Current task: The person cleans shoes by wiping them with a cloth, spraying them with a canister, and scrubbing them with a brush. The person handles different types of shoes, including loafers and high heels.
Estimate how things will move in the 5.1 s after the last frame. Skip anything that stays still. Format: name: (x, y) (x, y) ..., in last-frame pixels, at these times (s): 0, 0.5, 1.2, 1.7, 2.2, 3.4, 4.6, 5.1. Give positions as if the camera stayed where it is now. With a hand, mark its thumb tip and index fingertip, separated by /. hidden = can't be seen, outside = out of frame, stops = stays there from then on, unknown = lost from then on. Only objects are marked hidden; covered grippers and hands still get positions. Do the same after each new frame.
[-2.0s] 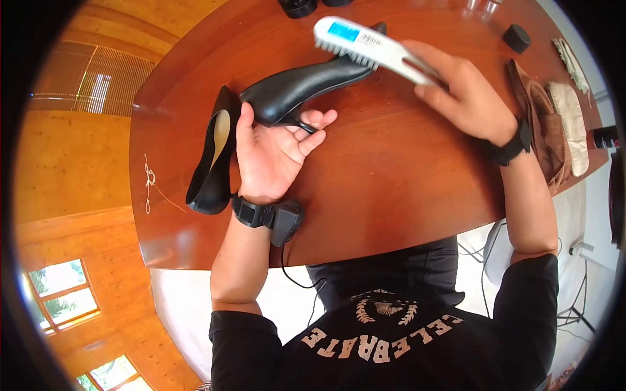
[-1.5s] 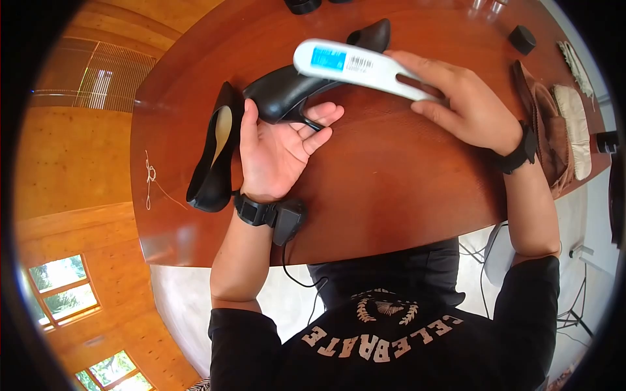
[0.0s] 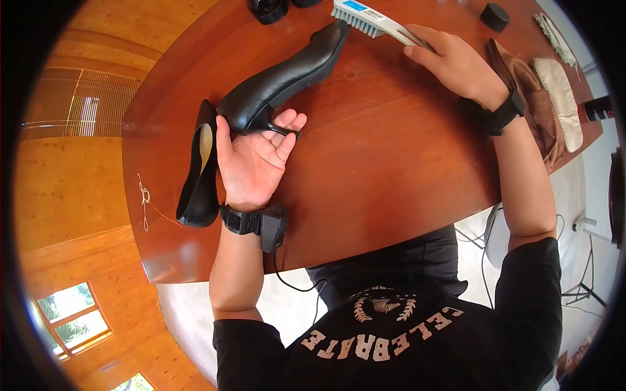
white scrub brush with blue label: (381, 22) (375, 20) (385, 29) (356, 60) (390, 27) (350, 132) (331, 135) (339, 144)
black high-heeled pump: (286, 76) (289, 82) (302, 93) (322, 122) (337, 113) (325, 97) (290, 89) (285, 95)
left hand: (214, 117)/(275, 101) (213, 118)/(276, 103) (214, 134)/(259, 100) (324, 203)/(294, 107) (332, 214)/(312, 117) (329, 207)/(278, 137) (205, 145)/(268, 97) (208, 144)/(269, 95)
right hand: (409, 47)/(406, 38) (411, 40)/(404, 27) (410, 41)/(412, 31) (406, 74)/(385, 51) (424, 37)/(418, 29) (430, 128)/(388, 98) (391, 132)/(375, 112) (393, 128)/(390, 114)

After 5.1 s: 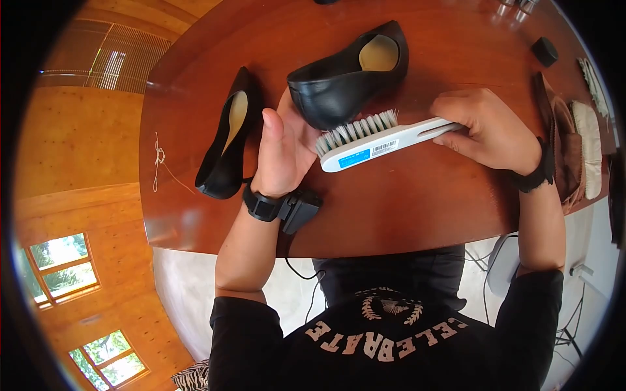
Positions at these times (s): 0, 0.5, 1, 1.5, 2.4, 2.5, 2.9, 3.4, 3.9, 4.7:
white scrub brush with blue label: (386, 141) (387, 118) (370, 134) (375, 125) (402, 66) (405, 63) (434, 39) (451, 25) (436, 28) (449, 30)
black high-heeled pump: (347, 78) (342, 72) (352, 73) (335, 70) (309, 63) (310, 62) (318, 64) (350, 78) (368, 104) (391, 116)
left hand: (257, 111)/(324, 74) (269, 99)/(315, 74) (258, 105)/(320, 86) (246, 102)/(313, 70) (244, 85)/(300, 74) (243, 85)/(299, 74) (242, 86)/(300, 77) (308, 107)/(322, 87) (364, 175)/(351, 87) (362, 193)/(386, 118)
right hand: (442, 137)/(443, 122) (441, 130)/(444, 114) (433, 149)/(439, 135) (434, 136)/(440, 125) (444, 103)/(447, 88) (445, 98)/(450, 85) (457, 72)/(465, 76) (471, 59)/(481, 66) (467, 63)/(470, 60) (483, 60)/(475, 37)

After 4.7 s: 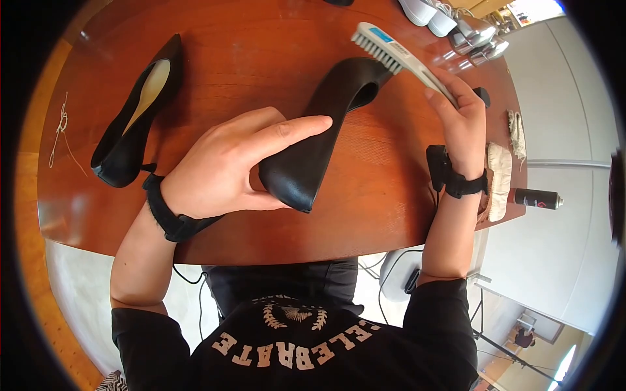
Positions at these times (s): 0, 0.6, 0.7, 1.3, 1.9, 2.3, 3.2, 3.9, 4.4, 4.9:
white scrub brush with blue label: (403, 59) (409, 59) (409, 59) (406, 58) (416, 48) (432, 48) (507, 70) (518, 84) (494, 81) (521, 81)
black high-heeled pump: (323, 122) (320, 119) (319, 116) (308, 106) (297, 85) (301, 85) (347, 76) (415, 87) (424, 93) (426, 91)
left hand: (273, 198)/(319, 124) (279, 196)/(312, 107) (280, 195)/(311, 104) (282, 174)/(299, 80) (277, 133)/(264, 62) (269, 145)/(277, 68) (337, 124)/(331, 99) (436, 135)/(426, 108) (450, 139)/(439, 92) (90, 166)/(72, 138)
right hand: (424, 93)/(425, 72) (427, 87)/(429, 75) (427, 87)/(429, 78) (424, 86)/(426, 81) (436, 79)/(431, 77) (451, 75)/(437, 74) (509, 93)/(488, 74) (515, 99)/(498, 81) (501, 83)/(484, 71) (519, 94)/(504, 72)

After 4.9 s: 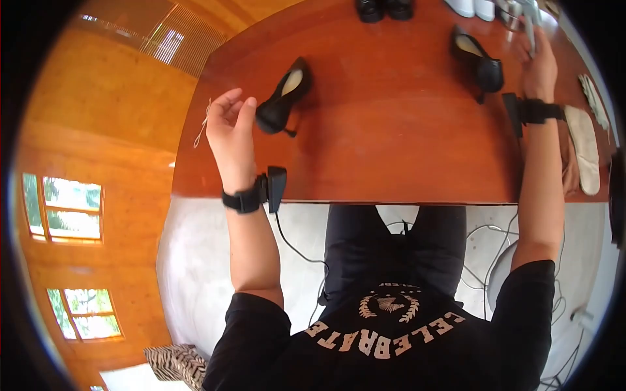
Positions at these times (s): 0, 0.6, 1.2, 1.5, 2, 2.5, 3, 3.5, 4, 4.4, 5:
white scrub brush with blue label: (529, 16) outside (362, 40) (370, 41) (365, 62) (377, 54) (396, 42) (367, 71) (389, 48) (397, 44) (402, 43)
black high-heeled pump: (285, 96) (336, 63) (353, 70) (355, 66) (348, 77) (349, 68) (351, 65) (359, 57) (346, 64) (336, 63) (337, 65)
left hand: (258, 99)/(245, 89) (321, 67)/(320, 68) (325, 63)/(344, 64) (323, 64)/(341, 69) (310, 62)/(336, 63) (309, 63)/(336, 64) (305, 63)/(330, 65) (304, 62)/(328, 65) (311, 64)/(321, 67) (308, 65)/(308, 63) (298, 62)/(307, 65)
right hand: (535, 28)/(516, 16) (430, 15)/(419, 1) (392, 67)/(389, 44) (397, 67)/(393, 45) (394, 85)/(389, 59) (399, 84)/(399, 61) (410, 72)/(419, 65) (394, 99)/(389, 73) (405, 78)/(411, 56) (407, 73)/(414, 52) (408, 73)/(417, 64)

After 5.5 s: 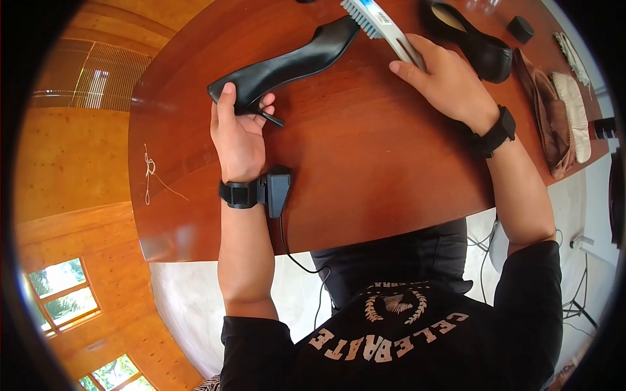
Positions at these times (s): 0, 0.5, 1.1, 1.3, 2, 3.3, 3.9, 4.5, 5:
white scrub brush with blue label: (383, 26) (380, 40) (373, 43) (361, 48) (367, 47) (376, 27) (360, 31) (362, 19) (358, 20)
black high-heeled pump: (282, 68) (280, 76) (281, 77) (278, 78) (277, 77) (300, 71) (300, 77) (294, 78) (294, 80)
left hand: (222, 85)/(240, 81) (193, 96)/(225, 81) (194, 95)/(228, 80) (195, 95)/(228, 80) (197, 90)/(233, 84) (240, 97)/(258, 77) (255, 110)/(254, 76) (262, 109)/(262, 79) (264, 111)/(265, 83)
right hand: (393, 65)/(405, 52) (393, 72)/(397, 54) (392, 79)/(397, 61) (389, 86)/(392, 66) (390, 87)/(396, 69) (396, 65)/(407, 55) (389, 65)/(389, 28) (397, 65)/(393, 27) (398, 68)/(390, 29)

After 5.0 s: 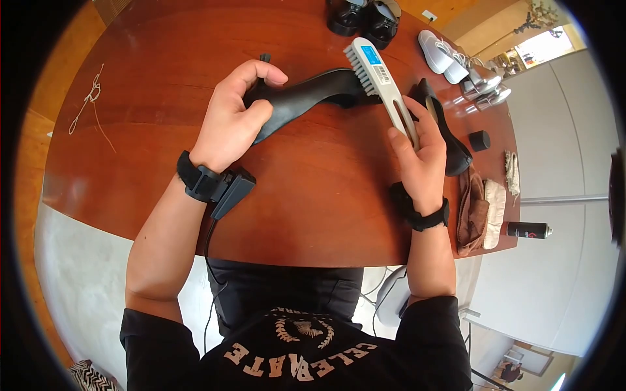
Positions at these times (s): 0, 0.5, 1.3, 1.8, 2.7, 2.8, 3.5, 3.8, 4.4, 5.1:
white scrub brush with blue label: (383, 82) (340, 101) (363, 86) (368, 93) (384, 96) (383, 96) (376, 96) (355, 89) (334, 97) (364, 92)
black high-heeled pump: (305, 96) (285, 102) (294, 97) (299, 84) (304, 75) (305, 71) (303, 63) (301, 63) (283, 49) (280, 57)
left hand: (260, 106)/(279, 81) (243, 72)/(270, 60) (245, 71)/(268, 63) (232, 62)/(257, 59) (235, 62)/(256, 54) (236, 64)/(258, 53) (248, 72)/(261, 53) (257, 69)/(265, 55) (266, 75)/(280, 64) (226, 63)/(253, 64)
right hand: (388, 135)/(399, 103) (361, 160)/(367, 112) (369, 141)/(380, 111) (366, 141)/(379, 123) (377, 127)/(384, 123) (379, 126)/(385, 121) (373, 132)/(380, 124) (366, 142)/(372, 120) (355, 153)/(367, 122) (367, 140)/(377, 128)

